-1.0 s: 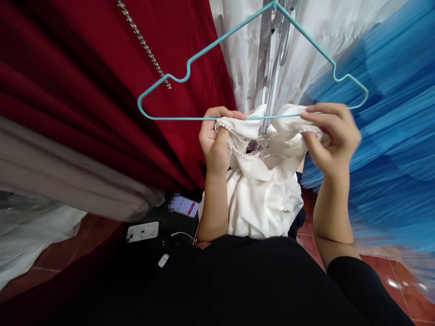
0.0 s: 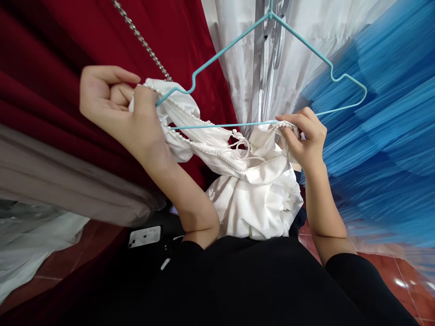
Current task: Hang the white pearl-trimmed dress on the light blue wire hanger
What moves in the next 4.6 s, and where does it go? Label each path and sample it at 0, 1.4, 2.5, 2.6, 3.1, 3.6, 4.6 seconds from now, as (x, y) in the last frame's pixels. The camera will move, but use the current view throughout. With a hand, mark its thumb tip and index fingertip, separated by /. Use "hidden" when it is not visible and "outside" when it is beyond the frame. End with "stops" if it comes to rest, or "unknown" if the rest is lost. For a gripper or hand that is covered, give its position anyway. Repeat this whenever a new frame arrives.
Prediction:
light blue wire hanger: (262, 123) (268, 123) (256, 123) (254, 121) (255, 122) (251, 121) (250, 121)
left hand: (145, 91)/(139, 81) (224, 111)/(235, 121) (227, 117)/(232, 124) (228, 120)/(237, 123) (216, 107)/(195, 77) (158, 104)/(157, 103) (239, 124)/(229, 131)
right hand: (280, 125)/(275, 119) (330, 110)/(337, 87) (256, 137)/(253, 122) (259, 132)/(253, 123) (265, 131)/(256, 124) (261, 130)/(253, 123) (296, 106)/(294, 92)

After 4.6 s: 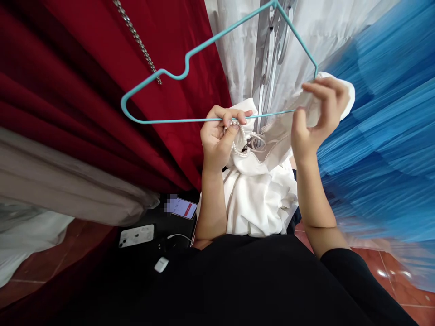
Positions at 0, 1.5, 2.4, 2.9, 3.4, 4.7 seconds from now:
light blue wire hanger: (253, 117) (256, 117) (267, 118) (269, 117) (268, 121) (255, 120)
left hand: (242, 120)/(230, 127) (243, 122)/(230, 124) (153, 85)/(135, 74) (236, 108)/(247, 123) (228, 108)/(233, 126) (215, 103)/(228, 115)
right hand: (299, 104)/(299, 88) (276, 129)/(267, 113) (281, 118)/(282, 119) (280, 119)/(280, 119) (291, 123)/(286, 118) (254, 129)/(248, 118)

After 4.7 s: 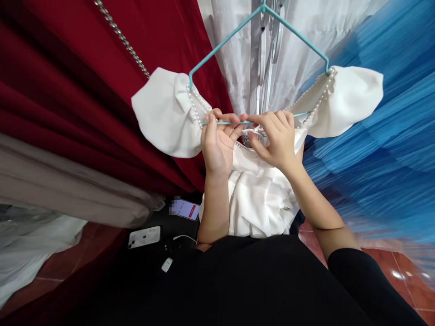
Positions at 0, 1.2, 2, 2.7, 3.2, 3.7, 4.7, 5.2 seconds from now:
light blue wire hanger: (251, 121) (245, 122) (249, 121) (255, 119) (267, 119) (268, 118) (260, 120) (259, 123)
left hand: (210, 107)/(224, 118) (198, 125)/(200, 125) (215, 119)/(217, 115) (216, 118)/(219, 110) (206, 131)/(199, 131) (152, 97)/(145, 99) (219, 113)/(229, 126) (210, 108)/(215, 125)
right hand: (251, 131)/(244, 120) (260, 128)/(249, 122) (324, 84)/(326, 70) (285, 136)/(279, 130) (284, 124)/(273, 116) (285, 121)/(271, 114) (296, 129)/(291, 113) (379, 77)/(394, 64)

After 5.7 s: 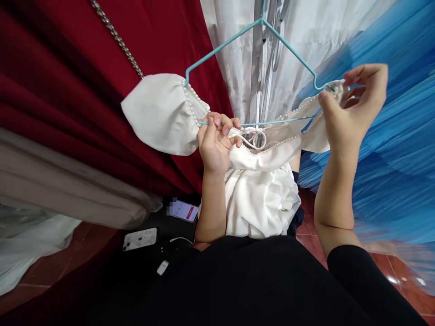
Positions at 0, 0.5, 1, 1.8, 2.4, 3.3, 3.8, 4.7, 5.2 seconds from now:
light blue wire hanger: (258, 124) (259, 124) (251, 127) (254, 120) (244, 121) (249, 121) (257, 119) (266, 121) (266, 122)
white pearl-trimmed dress: (258, 179) (259, 179) (255, 180) (252, 177) (248, 181) (257, 178) (256, 182) (250, 184) (254, 185)
right hand: (328, 100)/(343, 83) (320, 84)/(327, 76) (252, 136)/(247, 125) (264, 127)/(253, 120) (261, 128)/(246, 121) (332, 80)/(321, 77) (297, 143)/(290, 142) (281, 125)/(271, 119) (281, 125)/(271, 120)

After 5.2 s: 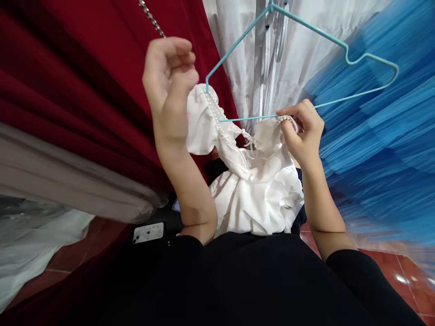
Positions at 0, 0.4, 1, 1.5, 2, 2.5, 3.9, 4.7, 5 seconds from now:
light blue wire hanger: (268, 117) (269, 116) (265, 113) (264, 116) (263, 117) (262, 114) (252, 113) (249, 114) (248, 115)
white pearl-trimmed dress: (257, 183) (260, 181) (261, 181) (260, 175) (260, 173) (260, 176) (254, 177) (261, 176) (260, 176)
left hand: (193, 75)/(189, 49) (245, 114)/(253, 118) (223, 108)/(229, 122) (219, 109)/(224, 123) (221, 110)/(225, 124) (223, 110)/(229, 124) (215, 121)/(215, 119) (218, 110)/(228, 114) (213, 110)/(225, 114)
right hand: (285, 120)/(275, 115) (285, 119)/(274, 113) (302, 164)/(302, 160) (350, 105)/(358, 109) (346, 57)/(351, 52) (283, 92)/(274, 82) (264, 125)/(251, 115) (333, 75)/(326, 69) (332, 78)/(328, 71)

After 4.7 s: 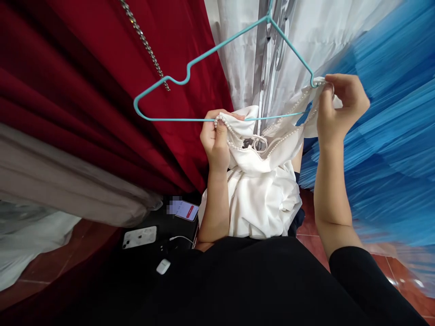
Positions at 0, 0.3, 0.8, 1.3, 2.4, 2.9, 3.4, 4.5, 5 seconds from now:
light blue wire hanger: (250, 119) (249, 120) (254, 120) (273, 118) (276, 121) (271, 118) (264, 124) (260, 121) (262, 120)
left hand: (221, 115)/(230, 118) (216, 114)/(226, 118) (221, 114)/(229, 117) (220, 122)/(229, 126) (214, 79)/(215, 79) (227, 112)/(243, 117) (218, 111)/(226, 128) (239, 126)/(249, 130) (203, 99)/(204, 80)
right hand: (328, 86)/(322, 80) (327, 89)/(323, 82) (307, 134)/(305, 133) (277, 120)/(275, 117) (276, 124)/(276, 121) (279, 126)/(275, 117) (384, 102)/(393, 93) (268, 131)/(259, 123) (271, 131)/(261, 122)

